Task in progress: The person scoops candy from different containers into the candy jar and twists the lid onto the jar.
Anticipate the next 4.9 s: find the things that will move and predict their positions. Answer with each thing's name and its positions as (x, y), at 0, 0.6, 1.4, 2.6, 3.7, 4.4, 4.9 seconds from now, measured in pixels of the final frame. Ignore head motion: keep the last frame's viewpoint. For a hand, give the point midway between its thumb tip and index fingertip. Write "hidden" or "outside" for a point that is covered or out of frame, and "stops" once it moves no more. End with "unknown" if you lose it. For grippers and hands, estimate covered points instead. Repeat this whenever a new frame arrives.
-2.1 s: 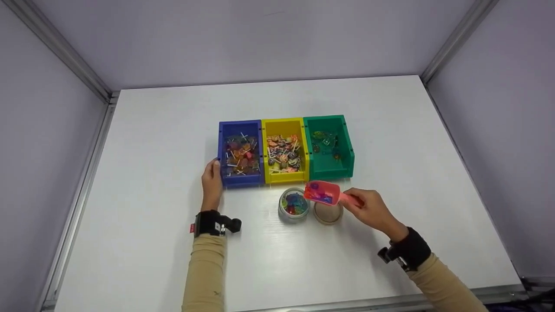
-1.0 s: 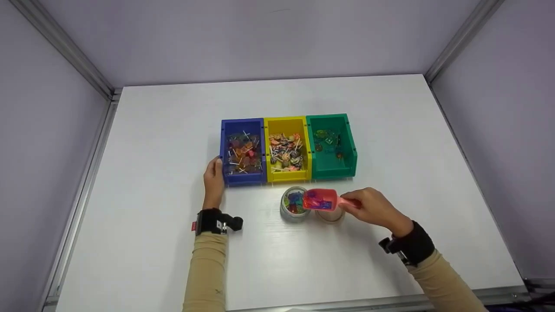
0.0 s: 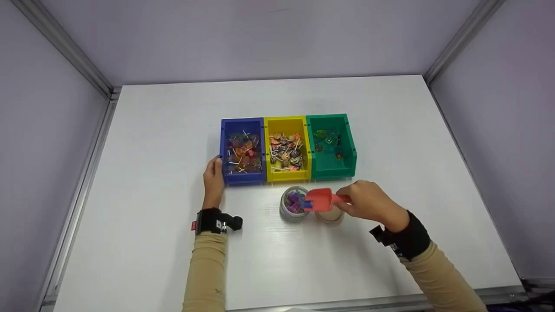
pink plastic scoop: (324, 199) (325, 200) (330, 193) (340, 159) (339, 160) (334, 161) (333, 158)
right hand: (336, 201) (337, 201) (346, 196) (351, 160) (342, 156) (340, 155) (337, 154)

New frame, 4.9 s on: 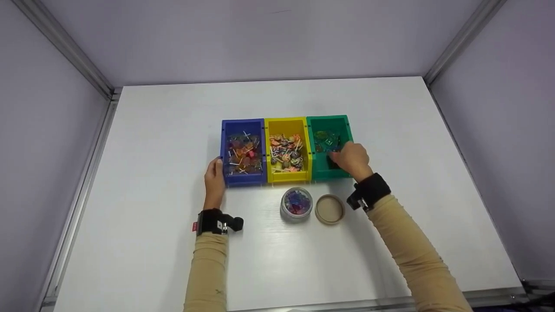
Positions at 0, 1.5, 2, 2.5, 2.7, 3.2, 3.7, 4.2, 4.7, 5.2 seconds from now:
pink plastic scoop: (333, 159) (336, 150) (337, 147) (339, 152) (340, 155) (341, 160) (344, 159) (346, 161) (346, 165) (345, 169)
right hand: (337, 155) (339, 154) (337, 156) (341, 159) (343, 162) (345, 168) (348, 169) (351, 172) (353, 175) (354, 180)

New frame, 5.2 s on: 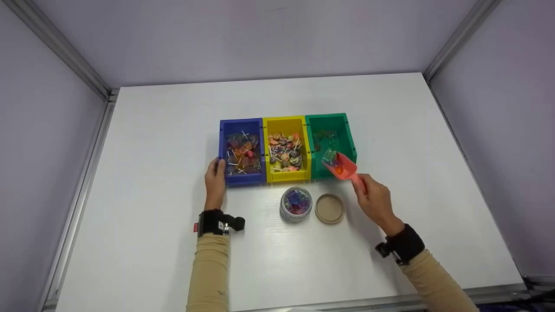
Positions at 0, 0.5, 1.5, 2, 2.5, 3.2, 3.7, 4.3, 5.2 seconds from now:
pink plastic scoop: (344, 168) (341, 175) (333, 199) (330, 199) (327, 198) (322, 197) (324, 197) (330, 189) (339, 168)
right hand: (354, 179) (353, 184) (344, 201) (341, 201) (338, 198) (332, 197) (335, 198) (342, 191) (350, 171)

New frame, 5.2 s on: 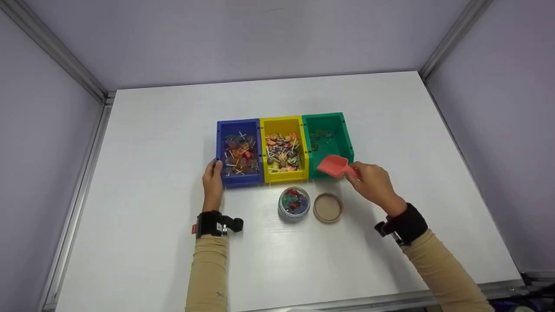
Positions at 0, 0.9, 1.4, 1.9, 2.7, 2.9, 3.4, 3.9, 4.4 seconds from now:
pink plastic scoop: (336, 167) (331, 159) (327, 159) (325, 158) (323, 153) (322, 152) (320, 147) stops
right hand: (348, 171) (338, 163) (334, 164) (331, 164) (330, 159) (328, 158) stops

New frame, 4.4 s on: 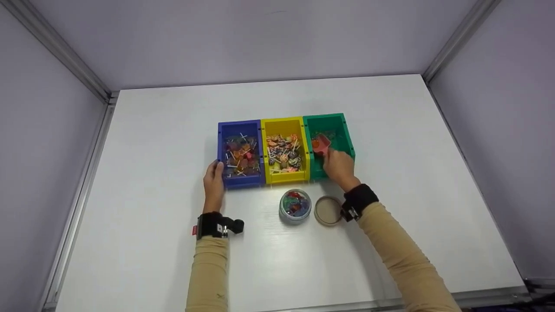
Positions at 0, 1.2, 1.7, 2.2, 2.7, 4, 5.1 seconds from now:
pink plastic scoop: (322, 146) (321, 142) (320, 141) (320, 141) (321, 140) (328, 141) (335, 154)
right hand: (327, 156) (322, 151) (321, 149) (322, 148) (325, 146) (334, 154) (345, 168)

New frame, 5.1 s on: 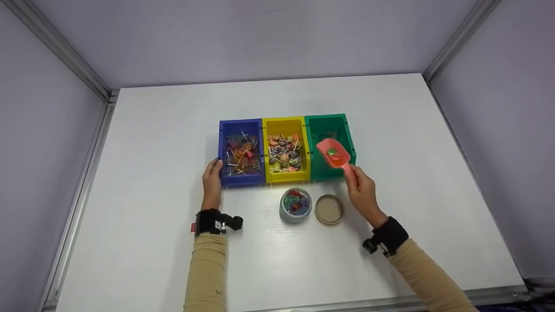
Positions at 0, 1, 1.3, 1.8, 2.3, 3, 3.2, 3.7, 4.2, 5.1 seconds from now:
pink plastic scoop: (336, 155) (330, 182) (327, 187) (326, 201) (327, 200) (327, 198) (326, 198) (329, 198) (324, 200) (320, 197)
right hand: (345, 169) (344, 190) (342, 193) (340, 201) (341, 199) (339, 197) (339, 198) (340, 199) (336, 199) (332, 198)

